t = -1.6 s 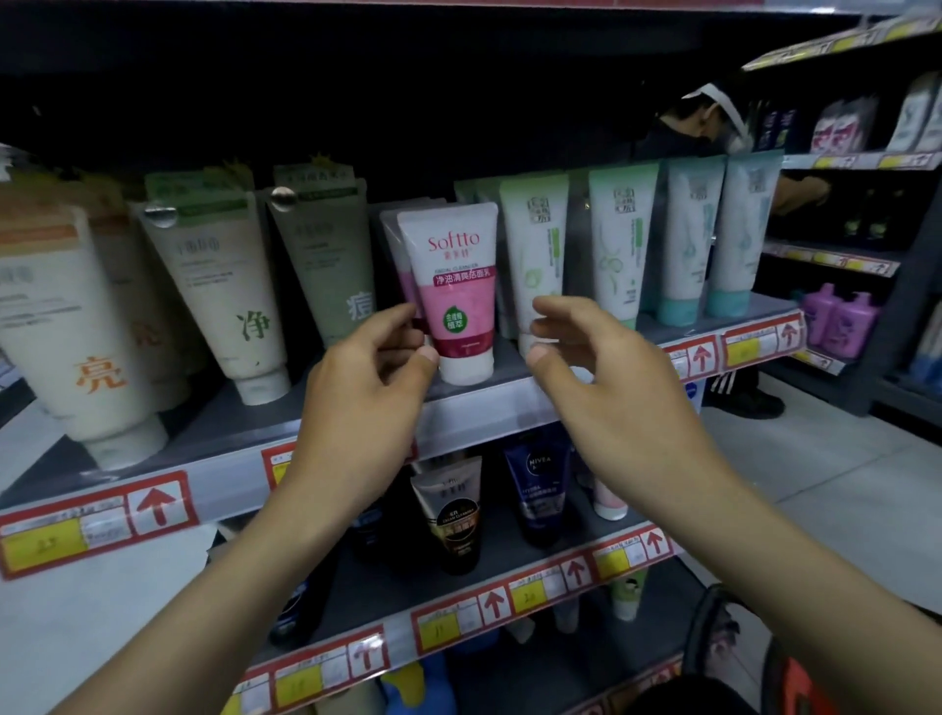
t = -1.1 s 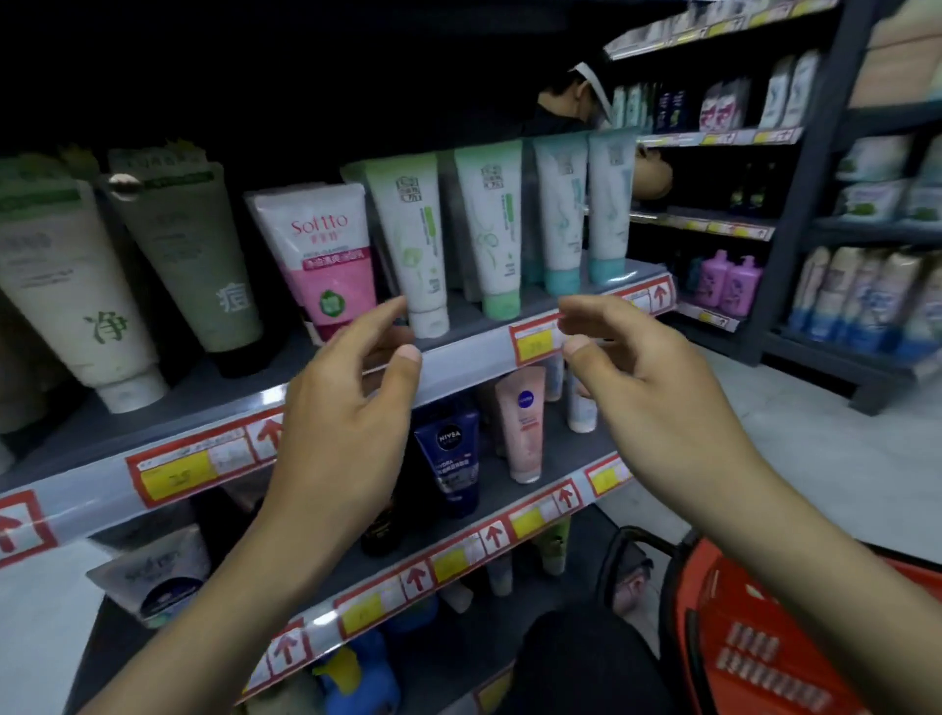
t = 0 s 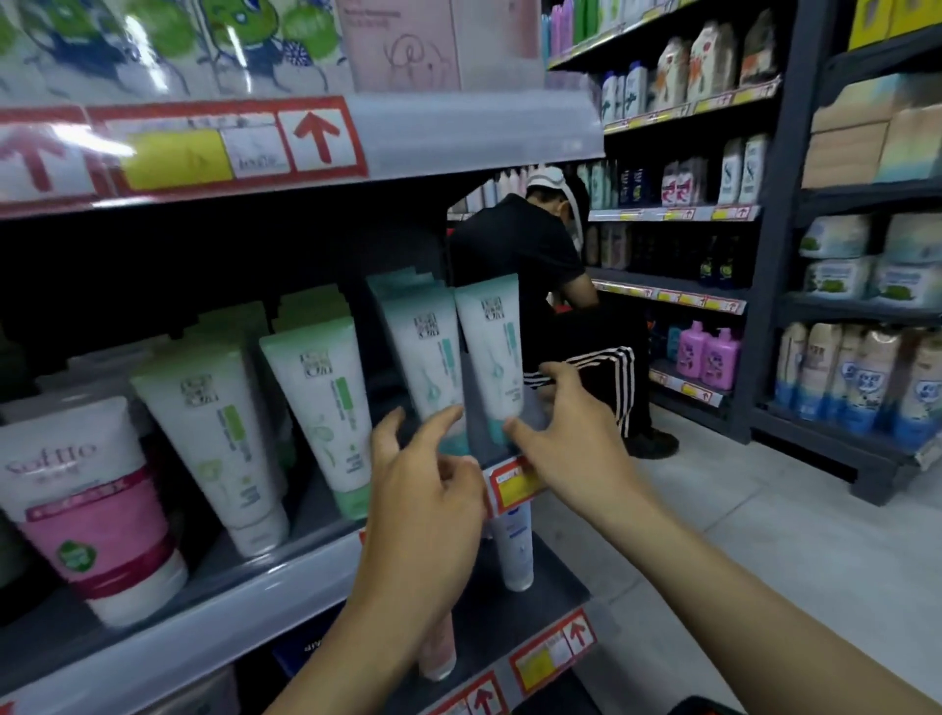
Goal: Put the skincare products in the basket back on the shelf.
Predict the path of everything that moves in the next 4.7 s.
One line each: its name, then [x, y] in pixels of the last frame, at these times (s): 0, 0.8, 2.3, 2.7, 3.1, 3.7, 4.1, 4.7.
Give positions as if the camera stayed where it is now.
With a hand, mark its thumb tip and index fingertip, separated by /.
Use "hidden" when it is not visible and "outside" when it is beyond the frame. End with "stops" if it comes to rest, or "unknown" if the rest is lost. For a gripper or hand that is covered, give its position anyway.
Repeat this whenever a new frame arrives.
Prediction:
white tube with teal cap: [495, 354] [498, 362] [461, 367] [459, 373] stops
left hand: [461, 449]/[463, 398] [468, 442]/[482, 405] [456, 367]/[405, 350] [403, 341]/[473, 333] [421, 356]/[478, 352] [412, 383]/[400, 364] [259, 520]/[277, 474] [329, 542]/[331, 444]
right hand: [504, 422]/[541, 361] [500, 442]/[504, 410] [470, 394]/[453, 328] [497, 321]/[427, 343] [470, 340]/[426, 357] [500, 344]/[486, 341] [444, 412]/[436, 380] [352, 484]/[351, 452]

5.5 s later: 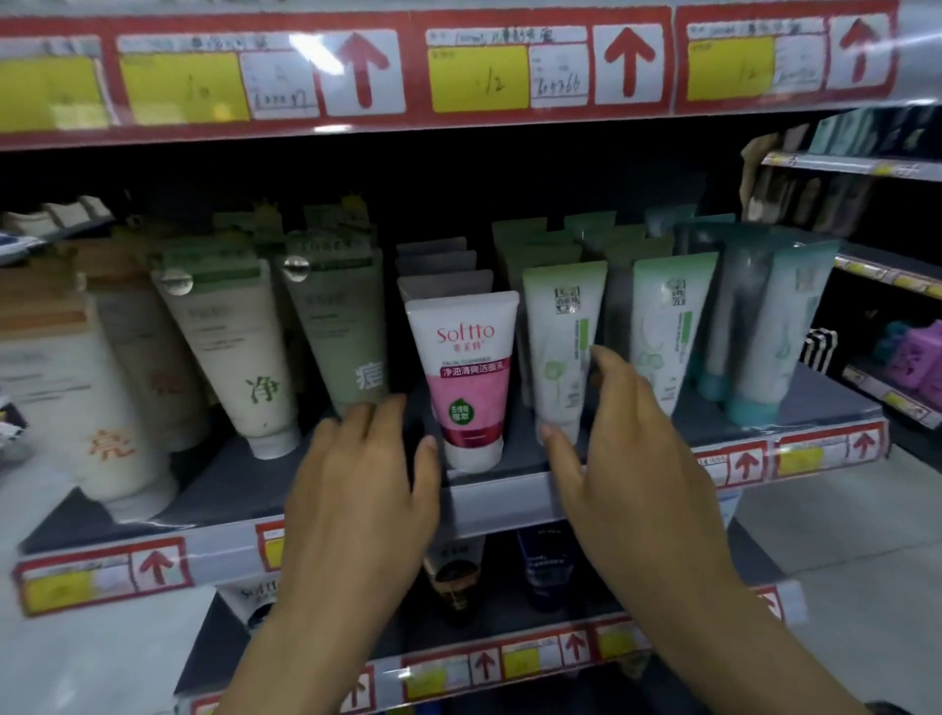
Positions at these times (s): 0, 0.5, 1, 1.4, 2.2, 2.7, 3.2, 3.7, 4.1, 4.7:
left hand: [429, 440]/[402, 396] [509, 439]/[463, 418] [321, 424]/[294, 379] [197, 442]/[199, 411] [34, 501]/[1, 466] [251, 655]/[234, 617] [248, 633]/[258, 616] [341, 656]/[347, 626] [430, 595]/[437, 554] [448, 613]/[447, 578]
right hand: [542, 432]/[589, 351] [536, 426]/[582, 374] [453, 459]/[476, 406] [229, 460]/[241, 403] [150, 485]/[160, 452] [335, 680]/[349, 645] [279, 671]/[297, 602] [414, 595]/[436, 565] [462, 594]/[496, 547] [520, 591]/[543, 564]

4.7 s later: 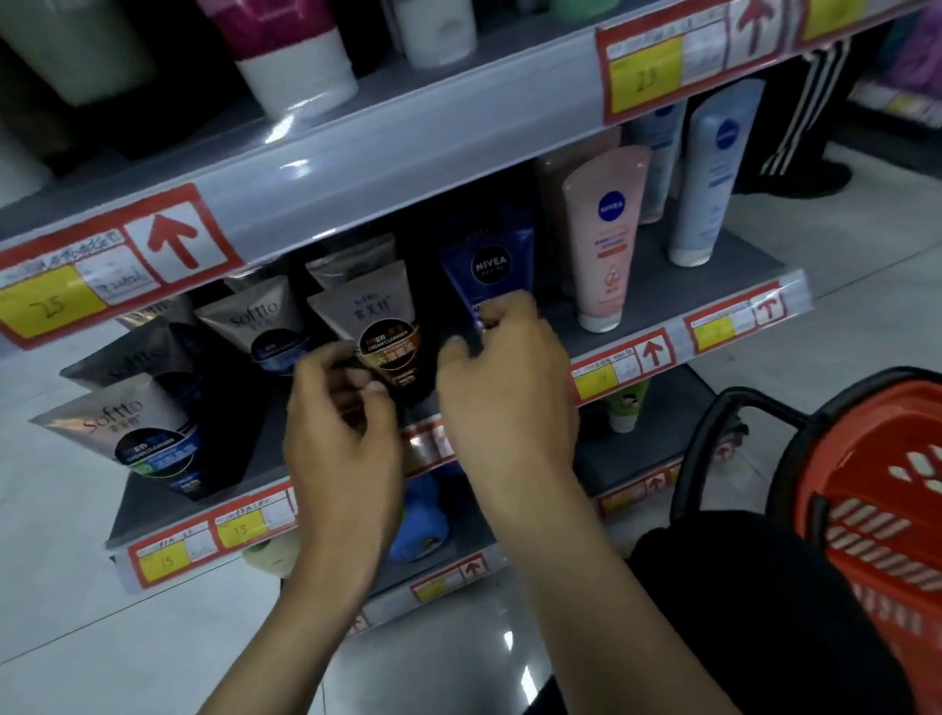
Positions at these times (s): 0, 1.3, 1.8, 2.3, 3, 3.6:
left hand: [375, 380]/[360, 338] [593, 307]/[572, 241] [609, 321]/[605, 265] [722, 279]/[695, 197] [695, 269]/[689, 215] [797, 207]/[790, 97]
right hand: [457, 330]/[485, 297] [670, 292]/[686, 251] [619, 313]/[625, 261] [723, 247]/[765, 198] [703, 244]/[725, 209] [881, 186]/[914, 137]

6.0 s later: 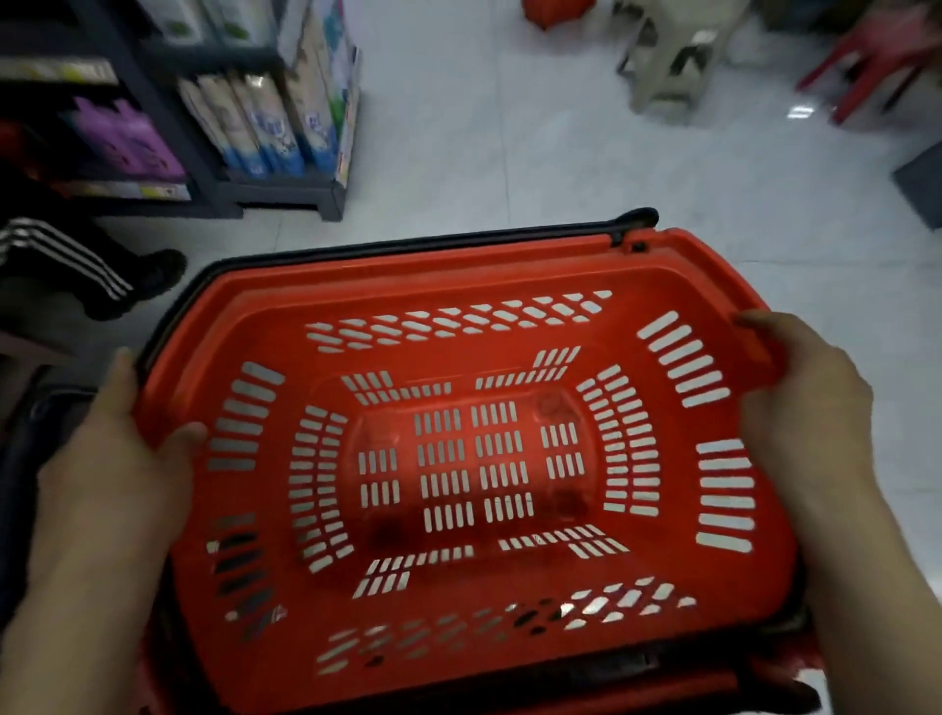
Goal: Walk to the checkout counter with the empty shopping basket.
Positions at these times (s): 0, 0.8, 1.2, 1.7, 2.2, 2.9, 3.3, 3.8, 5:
red shopping basket: [468, 464] outside hidden hidden hidden hidden hidden hidden hidden

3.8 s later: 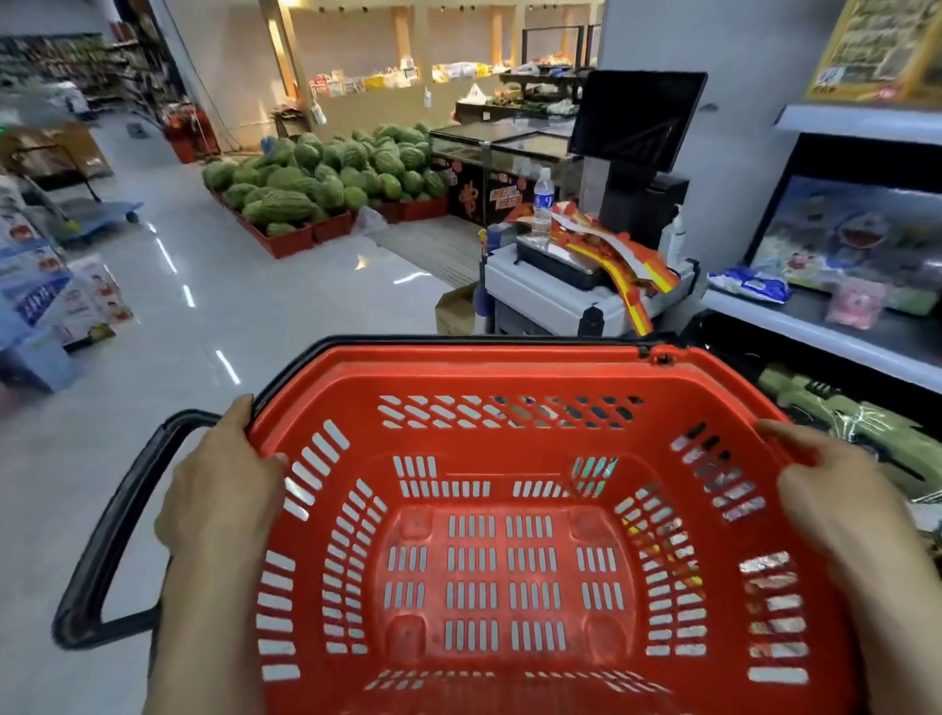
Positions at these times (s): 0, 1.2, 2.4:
red shopping basket: [500, 553] [433, 349] [434, 475]
left hand: [281, 445]/[243, 386] [324, 339]/[299, 319] [371, 486]/[359, 478]
right hand: [782, 494]/[747, 421] [534, 304]/[525, 291] [484, 441]/[483, 431]

